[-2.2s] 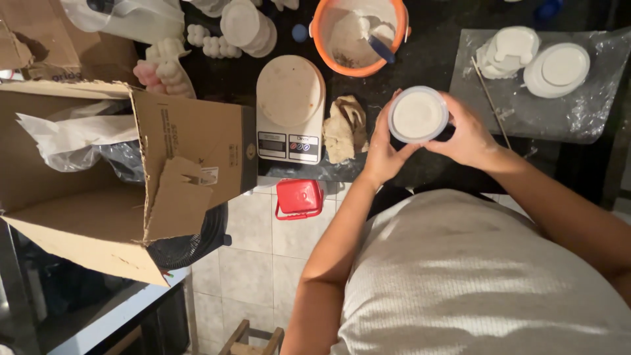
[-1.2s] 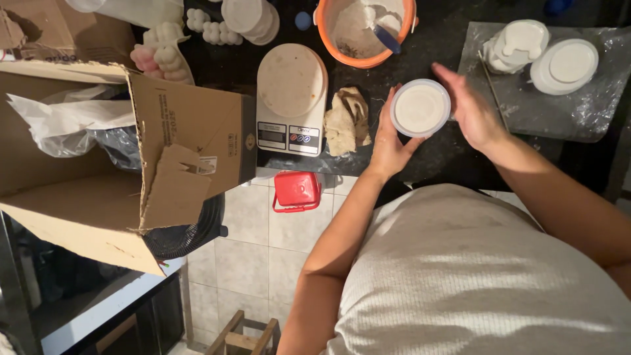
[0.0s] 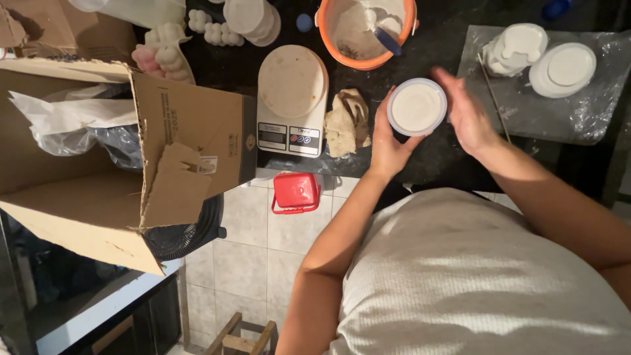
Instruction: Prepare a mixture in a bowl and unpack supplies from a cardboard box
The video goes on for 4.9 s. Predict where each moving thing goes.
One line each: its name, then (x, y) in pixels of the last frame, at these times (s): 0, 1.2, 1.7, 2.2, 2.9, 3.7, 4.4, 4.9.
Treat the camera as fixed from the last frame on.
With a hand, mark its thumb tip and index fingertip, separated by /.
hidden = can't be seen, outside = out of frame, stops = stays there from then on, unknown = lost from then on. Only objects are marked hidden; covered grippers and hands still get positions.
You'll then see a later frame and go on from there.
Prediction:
right hand: (463, 83)/(439, 70) (449, 116)/(446, 95) (457, 99)/(434, 83) (470, 74)/(441, 64) (450, 74)/(414, 75) (442, 73)/(406, 81) (451, 71)/(418, 79) (468, 76)/(423, 80)

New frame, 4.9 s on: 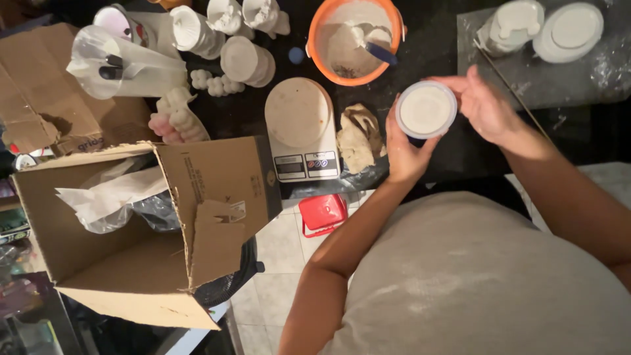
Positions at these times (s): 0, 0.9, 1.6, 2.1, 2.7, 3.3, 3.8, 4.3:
left hand: (444, 131)/(400, 99) (448, 129)/(401, 93) (452, 127)/(398, 94) (444, 123)/(395, 90) (448, 121)/(396, 91) (444, 119)/(393, 92) (450, 121)/(397, 81) (451, 115)/(400, 85)
right hand: (473, 64)/(427, 78) (449, 79)/(420, 79) (455, 85)/(439, 64) (434, 126)/(431, 74) (433, 126)/(433, 75) (430, 126)/(425, 75) (440, 123)/(436, 72) (434, 122)/(432, 72)

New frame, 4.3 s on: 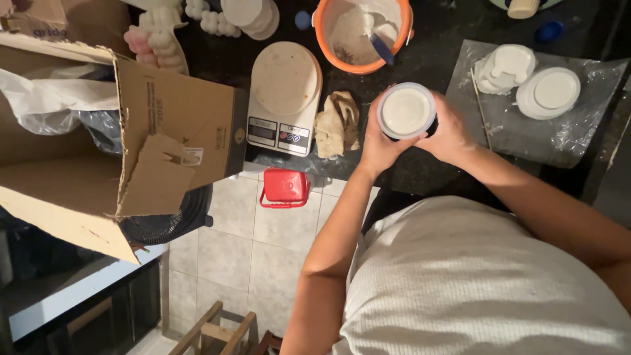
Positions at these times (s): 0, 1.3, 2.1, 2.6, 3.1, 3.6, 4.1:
orange mixing bucket: (363, 30) (372, 32) stops
blue-handled spoon: (380, 44) (382, 34) (378, 44) (392, 45) (387, 55) (369, 84) (394, 53)
left hand: (425, 135)/(390, 90) (350, 69)/(344, 74) (345, 74)/(339, 75) (350, 66)/(343, 72) (349, 71)/(341, 76) (347, 70)/(340, 76) (350, 72)/(340, 81)
right hand: (410, 136)/(424, 88) (373, 44)/(379, 36) (407, 57)/(383, 59) (387, 45)/(383, 50) (378, 57)/(371, 51) (369, 90)/(362, 80) (388, 52)/(384, 47)

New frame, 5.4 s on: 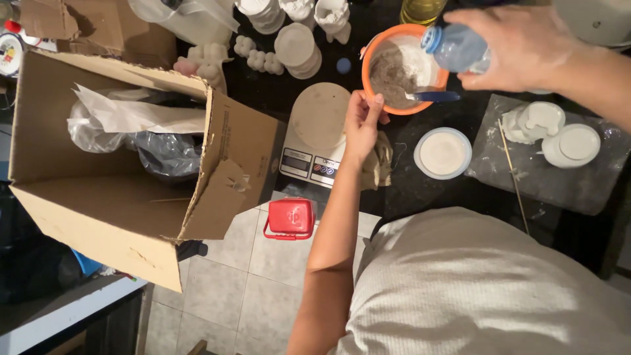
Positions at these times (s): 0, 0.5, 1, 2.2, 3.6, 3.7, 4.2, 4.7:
orange mixing bucket: (405, 70) (407, 72) (405, 75) (409, 81) (423, 85) (426, 85) (422, 80) (407, 81)
blue-handled spoon: (432, 97) (432, 97) (432, 97) (426, 87) (446, 96) (451, 95) (443, 85) (428, 108)
clear blue plastic water bottle: (460, 49) (457, 68) hidden (483, 27) stops
left hand: (379, 97)/(375, 106) (381, 99)/(375, 109) (378, 102)/(372, 111) (385, 107)/(373, 115) (401, 111)/(391, 117) (402, 111)/(392, 116) (400, 110)/(387, 118) (380, 110)/(373, 117)
right hand: (462, 84)/(453, 12) (466, 98)/(446, 39) unknown

